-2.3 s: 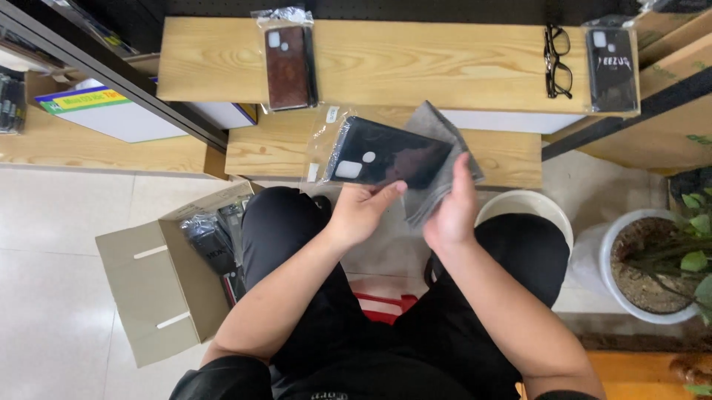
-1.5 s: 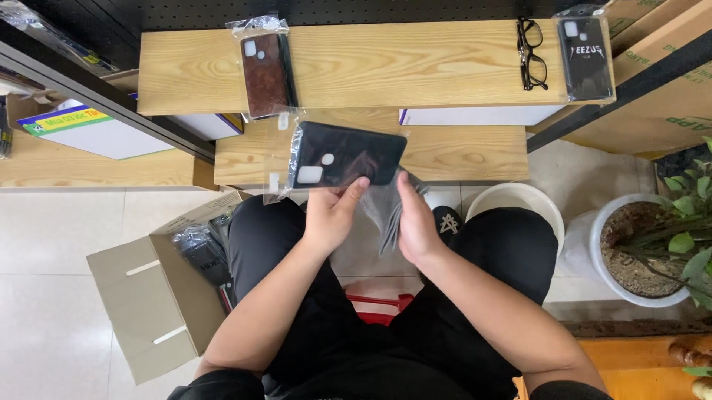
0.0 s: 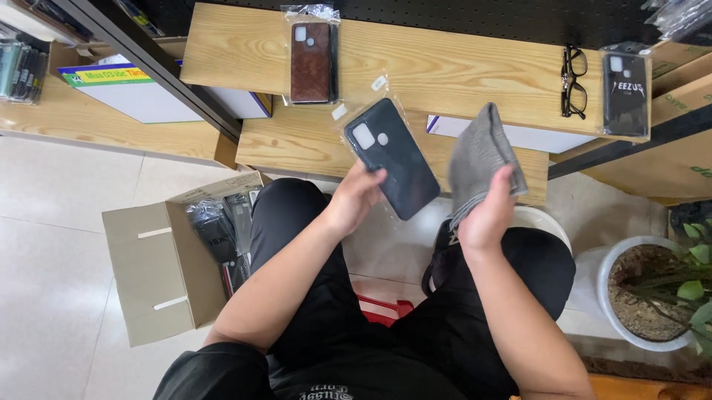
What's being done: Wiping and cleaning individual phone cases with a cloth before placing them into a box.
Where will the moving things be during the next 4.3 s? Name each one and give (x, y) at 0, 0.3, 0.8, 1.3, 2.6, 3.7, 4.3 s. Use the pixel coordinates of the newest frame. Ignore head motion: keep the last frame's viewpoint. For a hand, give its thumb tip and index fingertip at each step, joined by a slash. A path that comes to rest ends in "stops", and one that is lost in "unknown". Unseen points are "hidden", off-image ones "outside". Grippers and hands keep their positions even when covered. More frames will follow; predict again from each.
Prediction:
dark teal phone case in clear plastic sleeve: (392, 158) (386, 156) (406, 214) (406, 198) (388, 203) (388, 186) hidden
gray cleaning cloth: (481, 161) (384, 198) (422, 152) (445, 165) (407, 168) (452, 189) (394, 198)
left hand: (386, 172)/(391, 145) (347, 143)/(403, 140) (400, 179)/(428, 173) (405, 203)/(412, 148) (398, 200)/(410, 139) (388, 182)/(393, 132) (399, 206)/(415, 162)
right hand: (505, 166)/(488, 139) (349, 240)/(354, 193) (412, 173)/(422, 128) (439, 206)/(440, 149) (404, 203)/(406, 147) (446, 206)/(455, 178) (395, 252)/(368, 204)

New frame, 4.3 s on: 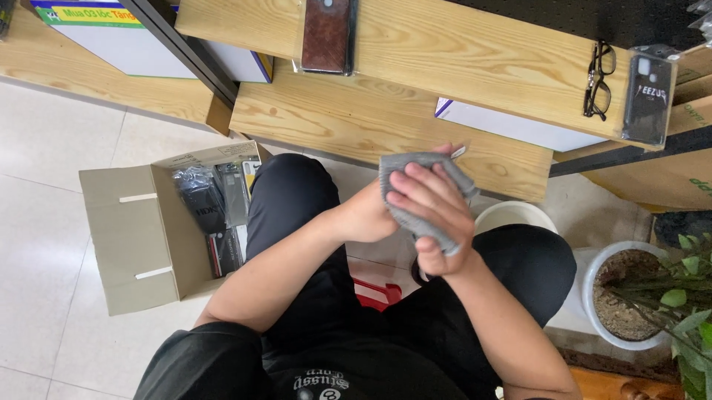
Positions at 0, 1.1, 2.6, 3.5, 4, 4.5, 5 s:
dark teal phone case in clear plastic sleeve: hidden (399, 225) (411, 177) (413, 198) (375, 148) (396, 181) (398, 134)
gray cleaning cloth: (423, 191) (426, 183) (456, 181) (462, 183) (421, 187) (448, 150) (399, 183)
left hand: (419, 198)/(443, 153) (424, 193)/(444, 131) (413, 163)/(412, 122) (405, 171)/(429, 132) (349, 99)/(367, 79) (385, 125)/(410, 111) (358, 115)/(385, 89)
right hand: (422, 251)/(391, 195) (422, 230)/(407, 168) (479, 184)/(462, 157) (498, 174)/(488, 160) (414, 187)/(401, 168) (418, 198)/(423, 137) (367, 229)/(363, 179)

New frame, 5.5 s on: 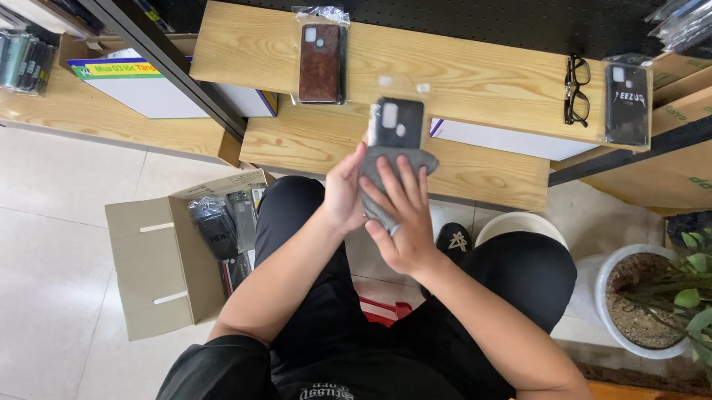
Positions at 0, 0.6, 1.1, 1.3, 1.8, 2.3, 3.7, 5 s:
dark teal phone case in clear plastic sleeve: (395, 133) (393, 115) (400, 146) (415, 218) (362, 104) (396, 158) (407, 178) (405, 222)
gray cleaning cloth: (393, 178) (466, 180) (490, 162) (437, 142) (391, 185) (478, 164) (453, 170) (419, 162)
left hand: (364, 139)/(394, 125) (372, 149)/(376, 117) (377, 158)/(391, 157) (403, 186)/(423, 192) (348, 126)/(357, 101) (396, 179)/(401, 147) (408, 190)/(424, 145) (410, 190)/(422, 173)
right hand: (367, 220)/(362, 177) (490, 163)/(467, 132) (508, 160)/(495, 130) (405, 182)/(419, 129) (383, 225)/(366, 195) (487, 179)/(494, 154) (466, 151)/(478, 153) (402, 191)/(390, 155)

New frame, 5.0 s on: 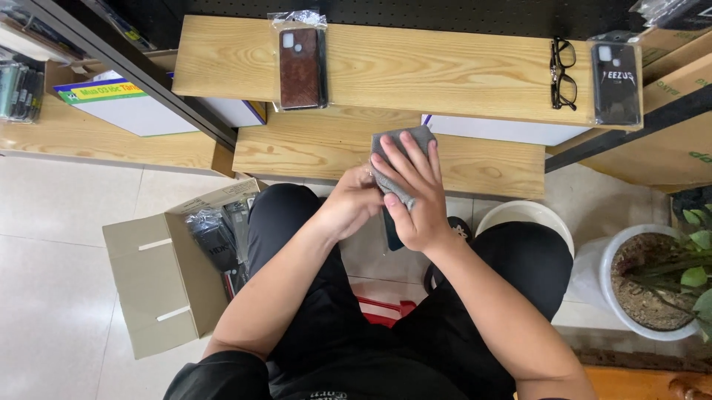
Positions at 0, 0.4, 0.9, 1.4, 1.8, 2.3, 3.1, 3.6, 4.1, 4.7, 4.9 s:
dark teal phone case in clear plastic sleeve: (393, 222) (364, 144) (363, 136) (394, 158) (366, 143) (387, 152) (333, 150) (353, 150) (395, 223) (342, 138) (358, 153)
gray cleaning cloth: (400, 161) (387, 184) (416, 188) (457, 160) (402, 208) (460, 181) (448, 165) (391, 190) (406, 156) (385, 220) (382, 208)
left hand: (395, 190)/(406, 172) (337, 139)/(347, 107) (340, 138)/(335, 115) (394, 177)/(390, 166) (375, 158)/(370, 148) (391, 170)/(379, 155) (310, 129)/(344, 116) (322, 131)/(363, 121) (388, 174)/(421, 172) (321, 131)/(335, 116) (336, 137)/(355, 120)
right hand: (386, 192)/(370, 157) (370, 228)/(349, 202) (438, 163)/(426, 153) (465, 142)/(453, 126) (419, 184)/(419, 175) (435, 166)/(444, 145) (460, 155)/(460, 141) (377, 226)/(378, 178) (396, 170)/(399, 124) (386, 234)/(380, 188) (379, 218)/(377, 173)

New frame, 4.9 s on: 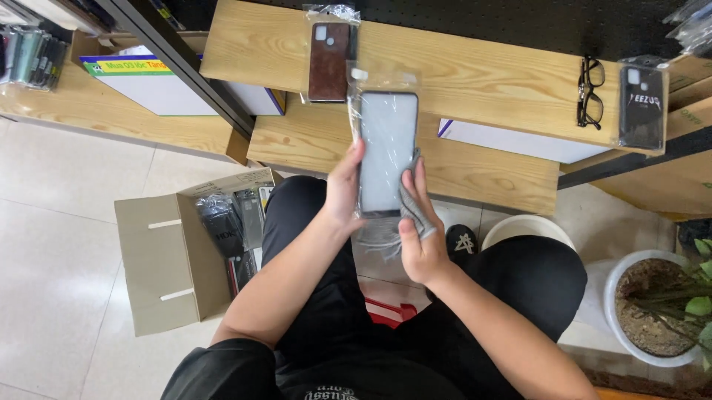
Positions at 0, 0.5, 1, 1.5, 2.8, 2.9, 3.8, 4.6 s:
dark teal phone case in clear plastic sleeve: (387, 152) (420, 186) (404, 134) (435, 211) (410, 165) (381, 137) (411, 177) (423, 213)
gray cleaning cloth: (408, 209) (467, 138) (387, 180) (462, 131) (451, 163) (429, 189) (455, 156) (461, 147)
left hand: (369, 134)/(387, 120) (398, 169)/(416, 152) (367, 135)/(399, 116) (437, 213)/(445, 163) (409, 152)/(399, 118) (376, 125)/(366, 95) (402, 163)/(409, 128) (423, 201)/(440, 167)
right hand: (406, 219)/(407, 174) (493, 146)/(481, 111) (369, 212)/(376, 163) (487, 131)/(474, 113) (477, 168)/(445, 135) (448, 193)/(428, 170) (485, 176)/(464, 119) (461, 154)/(454, 115)

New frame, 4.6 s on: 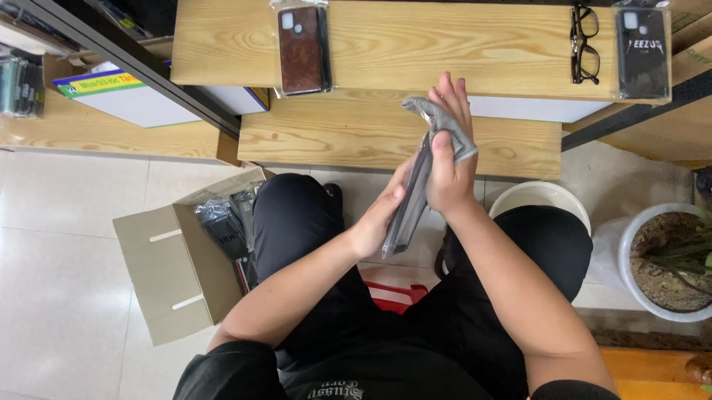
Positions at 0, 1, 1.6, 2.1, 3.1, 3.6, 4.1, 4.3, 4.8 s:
dark teal phone case in clear plastic sleeve: (411, 200) (406, 184) (390, 200) (389, 192) (388, 172) (388, 192) (379, 206) (396, 204) (380, 221)
gray cleaning cloth: (442, 124) (447, 155) (420, 161) (404, 181) (444, 152) (414, 148) (396, 157) (426, 139) (380, 162)
left hand: (407, 188)/(424, 147) (396, 200)/(407, 141) (396, 183)/(410, 149) (399, 199)/(418, 190) (388, 172)/(396, 125) (396, 195)/(400, 128) (391, 189)/(395, 122) (389, 201)/(405, 139) (388, 188)/(402, 145)
right hand: (442, 133)/(432, 90) (441, 169)/(452, 118) (415, 219)/(401, 156) (379, 240)/(359, 193) (468, 140)/(465, 116) (408, 160)/(420, 111) (387, 190)/(384, 141) (422, 141)/(419, 112) (377, 211)/(356, 169)

